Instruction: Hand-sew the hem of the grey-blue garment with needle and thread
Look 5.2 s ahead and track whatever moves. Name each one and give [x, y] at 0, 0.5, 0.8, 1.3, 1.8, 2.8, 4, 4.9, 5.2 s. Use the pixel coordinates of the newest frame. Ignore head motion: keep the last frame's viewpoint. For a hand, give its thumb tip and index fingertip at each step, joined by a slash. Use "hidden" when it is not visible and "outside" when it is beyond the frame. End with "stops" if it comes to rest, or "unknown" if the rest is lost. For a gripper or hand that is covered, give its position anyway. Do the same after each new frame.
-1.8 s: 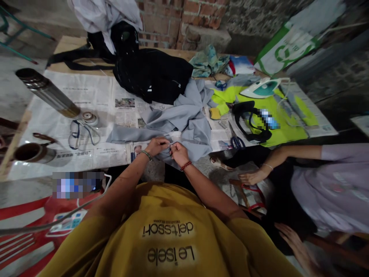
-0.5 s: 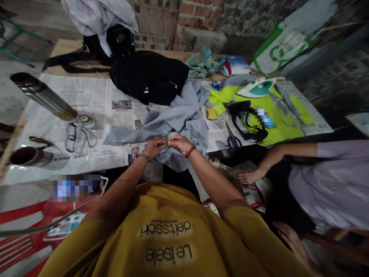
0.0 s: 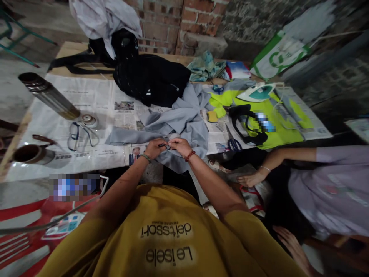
sewing needle with thread: [168, 142] [169, 144] [170, 140] [171, 130] [206, 96] [188, 135] [194, 150] [174, 149] [174, 148]
right hand: [168, 144]/[168, 144] [168, 144]/[169, 144] [169, 137]/[173, 139] [169, 129]/[171, 131] [207, 99]/[204, 103] [187, 136]/[184, 134] [193, 152]/[189, 150] [178, 153]/[173, 151] [178, 154]/[172, 152]

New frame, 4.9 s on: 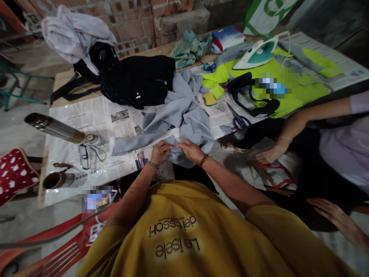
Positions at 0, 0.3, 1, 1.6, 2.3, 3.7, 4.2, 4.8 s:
grey-blue garment: [176, 121] [176, 120] [176, 120] [176, 120] [175, 120] [176, 119] [173, 118] [170, 116]
sewing needle with thread: [176, 145] [176, 144] [175, 135] [176, 138] [186, 121] [172, 144] [172, 143] [170, 132]
left hand: [168, 149]/[173, 148] [167, 149]/[172, 148] [170, 149]/[174, 147] [171, 147]/[173, 147] [171, 145]/[170, 145] [171, 144]/[170, 146] [171, 145]/[171, 149] [175, 146]/[174, 147]
right hand: [181, 148]/[176, 147] [181, 148]/[176, 148] [178, 144]/[173, 137] [175, 140]/[177, 144] [186, 128]/[183, 127] [172, 144]/[171, 145] [172, 142]/[170, 144] [169, 131]/[172, 131]

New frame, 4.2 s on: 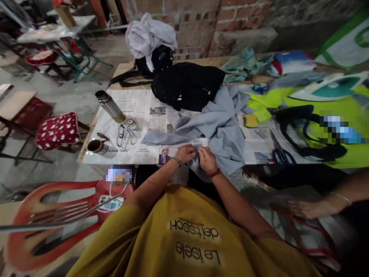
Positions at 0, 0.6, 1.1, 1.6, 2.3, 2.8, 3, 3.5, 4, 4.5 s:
sewing needle with thread: [198, 150] [201, 140] [208, 129] [248, 84] [210, 146] [213, 142] [201, 152] [196, 156] [195, 155] [194, 153]
right hand: [199, 150]/[195, 151] [201, 139]/[202, 139] [210, 131]/[209, 130] [256, 88]/[248, 87] [211, 145]/[208, 145] [214, 144]/[210, 141] [203, 153]/[199, 153] [196, 158]/[194, 158] [196, 157]/[194, 158] [195, 155]/[194, 156]

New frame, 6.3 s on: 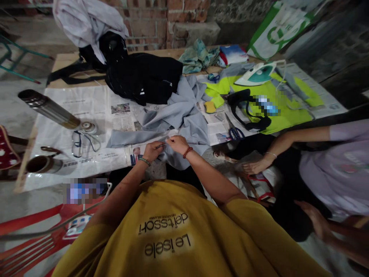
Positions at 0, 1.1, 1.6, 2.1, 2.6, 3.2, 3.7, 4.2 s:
sewing needle with thread: [166, 139] [168, 137] [174, 134] [171, 123] [175, 118] [192, 101] [205, 90] [175, 133]
right hand: [166, 140]/[167, 144] [167, 138]/[170, 136] [170, 132]/[175, 132] [167, 129]/[169, 126] [175, 118]/[174, 119] [194, 105]/[189, 105] [204, 93]/[201, 95] [174, 133]/[172, 135]

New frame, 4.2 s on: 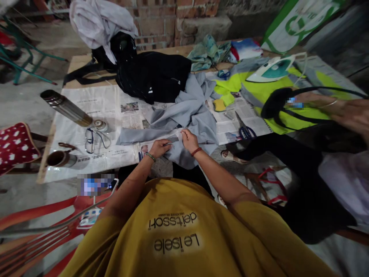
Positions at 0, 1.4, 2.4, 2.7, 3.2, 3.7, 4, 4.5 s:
sewing needle with thread: [182, 132] [185, 130] [185, 141] [186, 151] [184, 154] [178, 154] [178, 153] [174, 151]
left hand: [173, 146]/[172, 146] [176, 150]/[173, 147] [166, 155]/[166, 153] [168, 153]/[169, 154] [170, 157]/[172, 157] stops
right hand: [182, 132]/[179, 133] [186, 131]/[182, 130] [186, 144]/[182, 143] [188, 155]/[183, 153] [186, 157]/[181, 156] [179, 155]/[177, 156] [179, 156]/[177, 156] [177, 154]/[171, 151]

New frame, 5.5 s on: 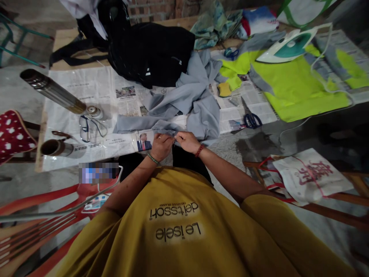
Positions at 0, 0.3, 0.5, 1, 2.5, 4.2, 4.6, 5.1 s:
sewing needle with thread: [175, 136] [183, 115] [182, 138] [175, 132] [174, 116] [239, 42] [171, 134] [168, 140]
left hand: [172, 141]/[174, 141] [169, 136]/[170, 137] [169, 136]/[170, 138] [171, 137]/[168, 141] [166, 136]/[165, 140] [163, 136]/[164, 139] stops
right hand: [174, 136]/[178, 142] [184, 122]/[179, 122] [182, 137]/[179, 140] [177, 134]/[174, 134] [174, 113]/[178, 115] [238, 47]/[231, 45] [171, 133]/[173, 137] [168, 141]/[167, 143]

